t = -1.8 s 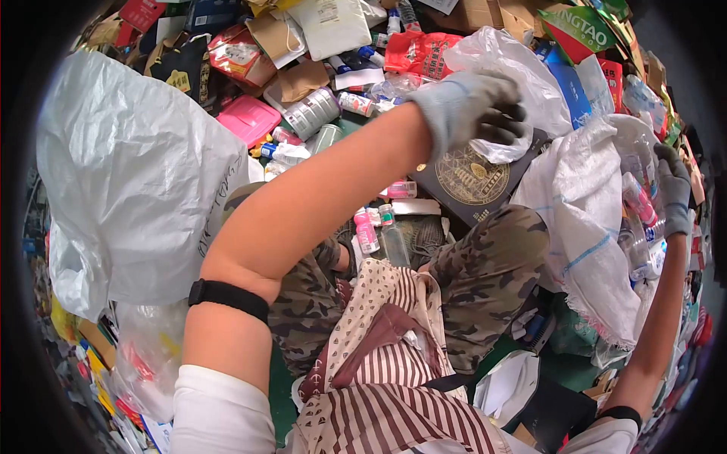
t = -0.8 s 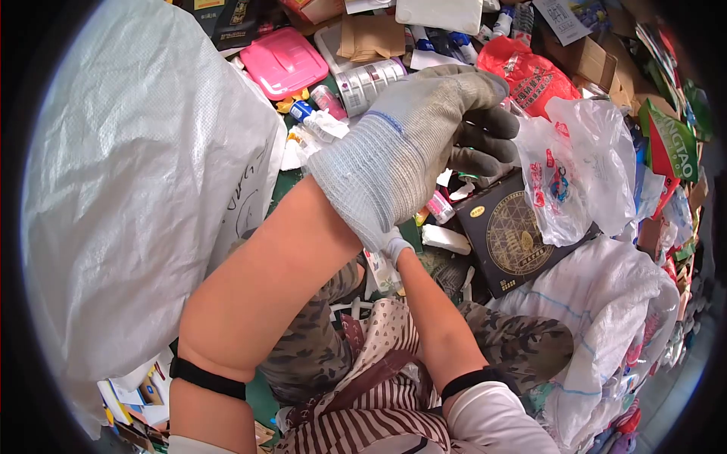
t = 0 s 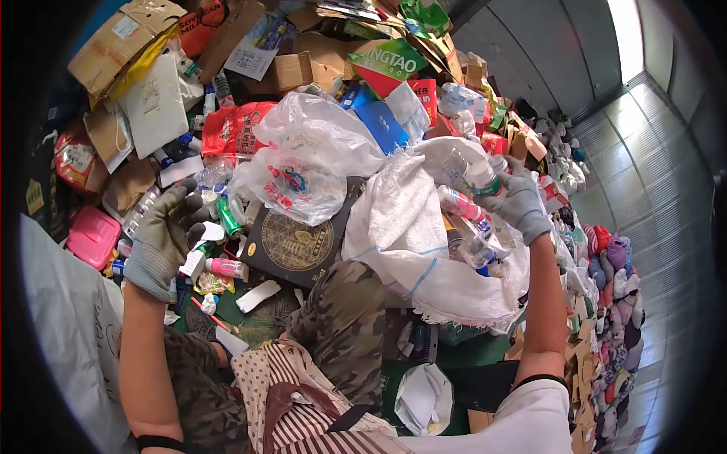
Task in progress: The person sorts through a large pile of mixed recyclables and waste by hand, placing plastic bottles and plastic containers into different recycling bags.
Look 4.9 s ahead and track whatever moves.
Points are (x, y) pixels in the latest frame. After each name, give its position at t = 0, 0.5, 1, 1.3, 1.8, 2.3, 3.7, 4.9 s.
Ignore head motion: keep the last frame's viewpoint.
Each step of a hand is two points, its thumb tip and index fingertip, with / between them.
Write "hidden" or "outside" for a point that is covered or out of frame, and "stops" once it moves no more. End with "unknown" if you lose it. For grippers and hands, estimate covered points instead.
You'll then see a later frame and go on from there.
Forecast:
pink drink bottle with white cap: (227, 268) (227, 268) (214, 255) (234, 260) (231, 243) (234, 247) (243, 225) (530, 208)
green plastic bottle with yellow cap: hidden hidden hidden hidden (218, 253) (220, 245) (226, 230) (533, 243)
bottle with red and white label: (183, 198) (183, 198) (183, 198) (183, 198) (183, 198) (183, 198) (191, 219) (492, 197)
clear ribbed water bottle: (214, 175) (214, 175) (214, 175) (214, 175) (214, 175) (214, 175) (223, 230) (463, 233)
small white paper card: (193, 264) (193, 264) (193, 264) (205, 252) hidden hidden hidden hidden
left hand: (176, 188)/(189, 181) (113, 201)/(124, 192) (174, 266)/(167, 257) (195, 242)/(184, 228) (221, 259)/(200, 247) (228, 249)/(214, 224) (192, 200)/(200, 208) (505, 180)/(482, 169)
right hand: (477, 205)/(484, 177) (459, 184)/(460, 168) (214, 262)/(210, 246) (228, 269)/(229, 255) (226, 224)/(219, 226) (231, 227)/(224, 231) (243, 200)/(233, 211) (553, 195)/(532, 189)

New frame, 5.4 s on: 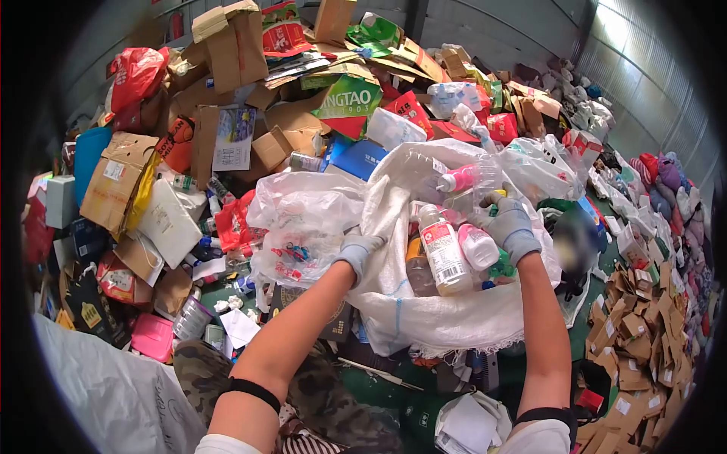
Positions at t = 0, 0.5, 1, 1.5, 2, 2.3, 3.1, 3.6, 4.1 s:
pink drink bottle with white cap: (477, 246) (434, 226) hidden hidden hidden hidden hidden hidden hidden
clear bottle with blue label: (240, 283) (240, 283) (240, 283) (240, 283) (240, 283) (240, 283) (240, 283) (211, 288) (213, 282)
white bottle with blue label: (186, 359) (186, 359) (186, 359) (186, 359) (186, 360) (187, 364) (209, 353) (214, 358) (216, 345)
clear bottle with dark green label: (248, 266) (248, 266) (248, 266) (248, 266) (248, 266) (243, 266) (203, 339) stops
white woven sack with blue stripes: (437, 261) (430, 237) (407, 224) stops
left hand: (382, 226)/(366, 218) (371, 168)/(372, 160) (203, 298)/(196, 287) (212, 383)/(209, 391) (200, 355)/(190, 360) (188, 361)/(192, 366) (201, 342)/(205, 343) (207, 346)/(194, 352) (208, 343)/(188, 340)
right hand: (475, 221)/(484, 210) (438, 215)/(435, 208) (486, 193)/(482, 187) (214, 319)/(205, 311) (222, 298)/(217, 293) (235, 279)/(234, 265) (206, 321)/(204, 314) (207, 297)/(207, 292) (204, 282)/(205, 287)

